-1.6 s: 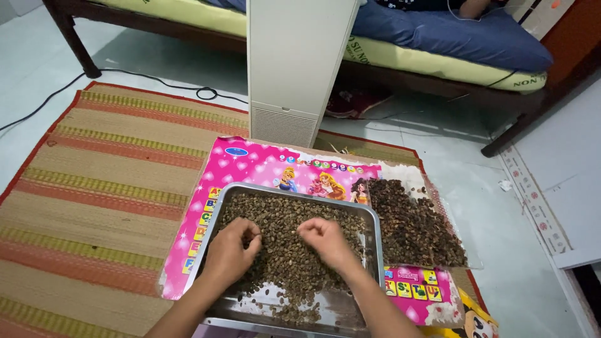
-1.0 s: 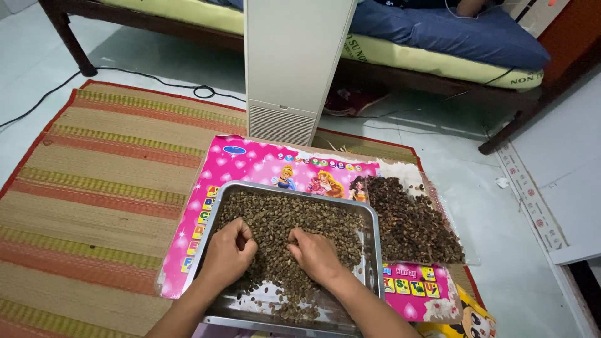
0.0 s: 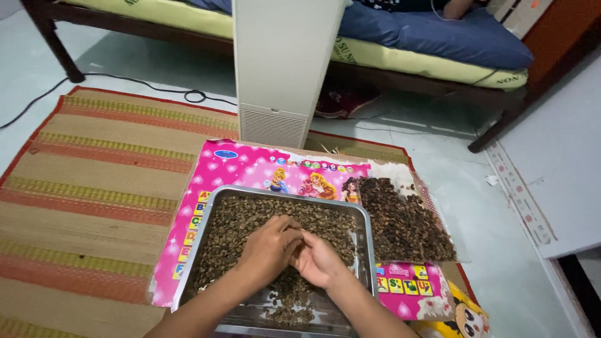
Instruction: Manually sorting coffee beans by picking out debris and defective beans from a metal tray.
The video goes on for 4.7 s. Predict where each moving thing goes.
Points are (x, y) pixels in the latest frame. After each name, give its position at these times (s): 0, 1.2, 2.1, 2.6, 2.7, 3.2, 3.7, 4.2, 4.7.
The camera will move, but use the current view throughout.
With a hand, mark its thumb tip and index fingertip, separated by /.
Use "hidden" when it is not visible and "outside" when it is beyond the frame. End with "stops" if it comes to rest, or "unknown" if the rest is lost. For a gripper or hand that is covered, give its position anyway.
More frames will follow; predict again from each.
left hand: (295, 240)/(301, 236) (208, 304)/(206, 274) (226, 302)/(216, 277) (237, 313)/(219, 287) (244, 305)/(231, 277) (235, 298)/(223, 283) (212, 293)/(201, 276) (248, 320)/(252, 267) (275, 272)/(289, 242)
right hand: (301, 232)/(288, 230) (344, 282)/(339, 274) (376, 246)/(367, 233) (326, 304)/(328, 278) (327, 282)/(322, 275) (319, 272)/(314, 268) (384, 234)/(381, 218) (330, 319)/(331, 275) (294, 265)/(282, 232)

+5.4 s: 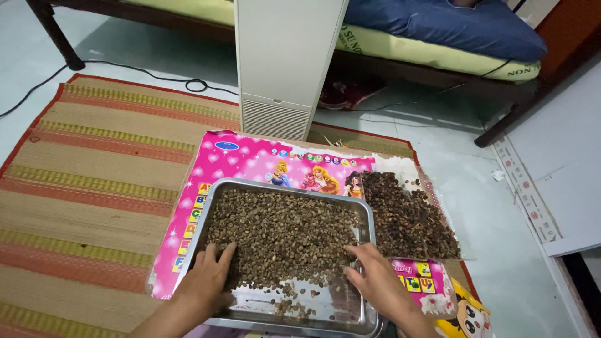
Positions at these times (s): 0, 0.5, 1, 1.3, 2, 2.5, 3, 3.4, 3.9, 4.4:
left hand: (229, 300)/(232, 243) (249, 295)/(246, 246) (272, 283)/(278, 272) (272, 268)/(274, 265) (238, 272)/(244, 266) (235, 259)/(242, 249) (230, 267)/(242, 252) (231, 269)/(243, 253) (232, 263)/(245, 249) (289, 228)/(293, 229)
right hand: (348, 271)/(348, 250) (288, 262)/(279, 253) (325, 252)/(316, 246) (343, 235)/(333, 236) (320, 225)/(315, 229) (267, 264)/(273, 261) (332, 243)/(328, 240) (324, 239)/(320, 237) (296, 232)/(292, 225) (345, 221)/(341, 222)

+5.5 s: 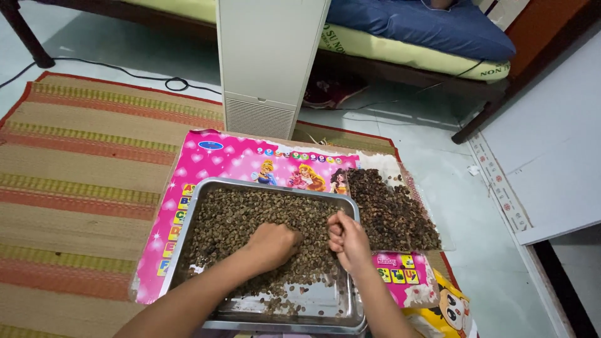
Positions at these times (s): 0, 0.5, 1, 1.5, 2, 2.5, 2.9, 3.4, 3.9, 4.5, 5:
heap of greenish-brown coffee beans: (266, 235) (266, 235) (266, 235) (266, 235) (266, 235) (266, 235) (268, 239) (273, 240) (276, 245) (272, 240) (275, 249)
left hand: (289, 248)/(291, 244) (271, 197)/(274, 207) (258, 188)/(270, 189) (293, 210)/(305, 209) (248, 234)/(249, 220) (206, 313)/(196, 261) (252, 274)/(243, 228) (264, 263)/(270, 233) (231, 262)/(230, 208) (280, 259)/(307, 242) (232, 266)/(246, 243)
right hand: (341, 213)/(330, 222) (315, 226)/(316, 219) (315, 226)/(314, 220) (288, 215)/(276, 225) (378, 201)/(369, 201) (342, 276)/(345, 250) (305, 278)/(312, 234) (320, 255)/(306, 222) (335, 274)/(335, 247) (330, 270)/(325, 245) (328, 265)/(323, 244)

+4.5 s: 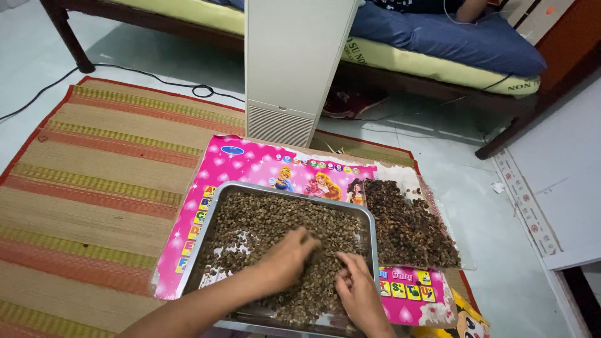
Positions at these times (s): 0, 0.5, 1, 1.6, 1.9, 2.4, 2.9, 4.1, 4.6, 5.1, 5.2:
heap of greenish-brown coffee beans: (285, 246) (287, 256) (279, 260) stops
left hand: (291, 266)/(319, 251) (244, 269)/(258, 248) (239, 252)/(242, 240) (235, 256)/(236, 252) (253, 265)/(259, 252) (234, 248)/(236, 244) (234, 250)/(236, 245) (267, 250)/(267, 242) (264, 233)/(262, 230) (255, 234)/(262, 230) (262, 236)/(271, 231)
right hand: (341, 281)/(337, 254) (339, 275)/(335, 253) (307, 255)/(298, 248) (285, 246)/(280, 244) (296, 233)/(289, 228) (281, 245)/(279, 240) (291, 231)/(281, 229) (303, 222)/(296, 228) (303, 265)/(296, 263) (299, 267)/(295, 262) (311, 243)/(305, 247)

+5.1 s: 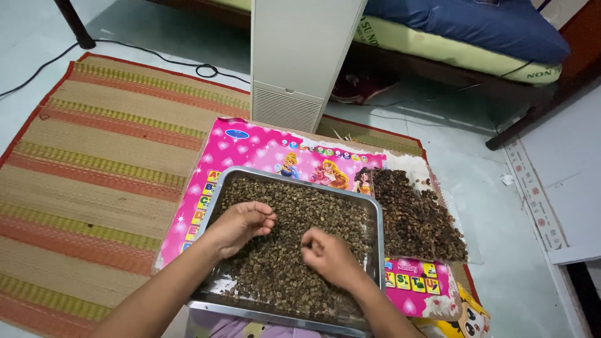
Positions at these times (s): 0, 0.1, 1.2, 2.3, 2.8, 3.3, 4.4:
left hand: (263, 218)/(270, 214) (270, 220)/(279, 215) (285, 237)/(283, 236) (290, 222)/(286, 222) (287, 224)/(288, 223) (289, 229)/(283, 229) (262, 196)/(263, 191)
right hand: (306, 252)/(303, 247) (320, 229)/(313, 233) (317, 213)/(312, 214) (309, 222)/(307, 217) (313, 219)/(312, 219) (339, 204)/(337, 208) (292, 190)/(289, 185)

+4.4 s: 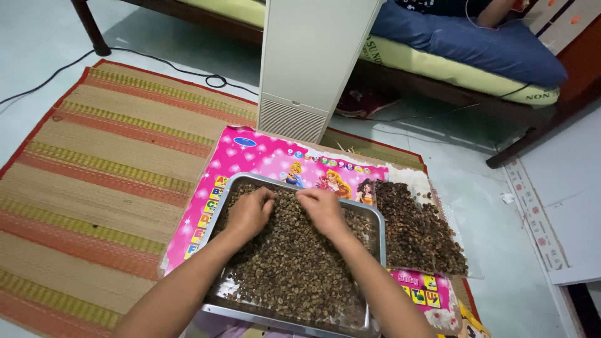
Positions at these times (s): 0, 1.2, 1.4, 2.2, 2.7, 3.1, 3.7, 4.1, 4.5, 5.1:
left hand: (268, 204)/(269, 200) (263, 190)/(270, 196) (275, 198)/(277, 199) (273, 204)/(275, 205) (280, 212)/(282, 210) (284, 225)/(288, 222) (274, 201)/(272, 200) (326, 220)/(334, 227) (303, 214)/(310, 212) (230, 234)/(228, 215)
right hand: (297, 199)/(294, 195) (289, 193)/(286, 193) (318, 196)/(310, 193) (302, 221)/(301, 215) (302, 224)/(301, 221) (307, 220)/(306, 221) (321, 216)/(324, 216) (311, 220)/(308, 224) (374, 205)/(374, 204) (383, 262)/(375, 243)

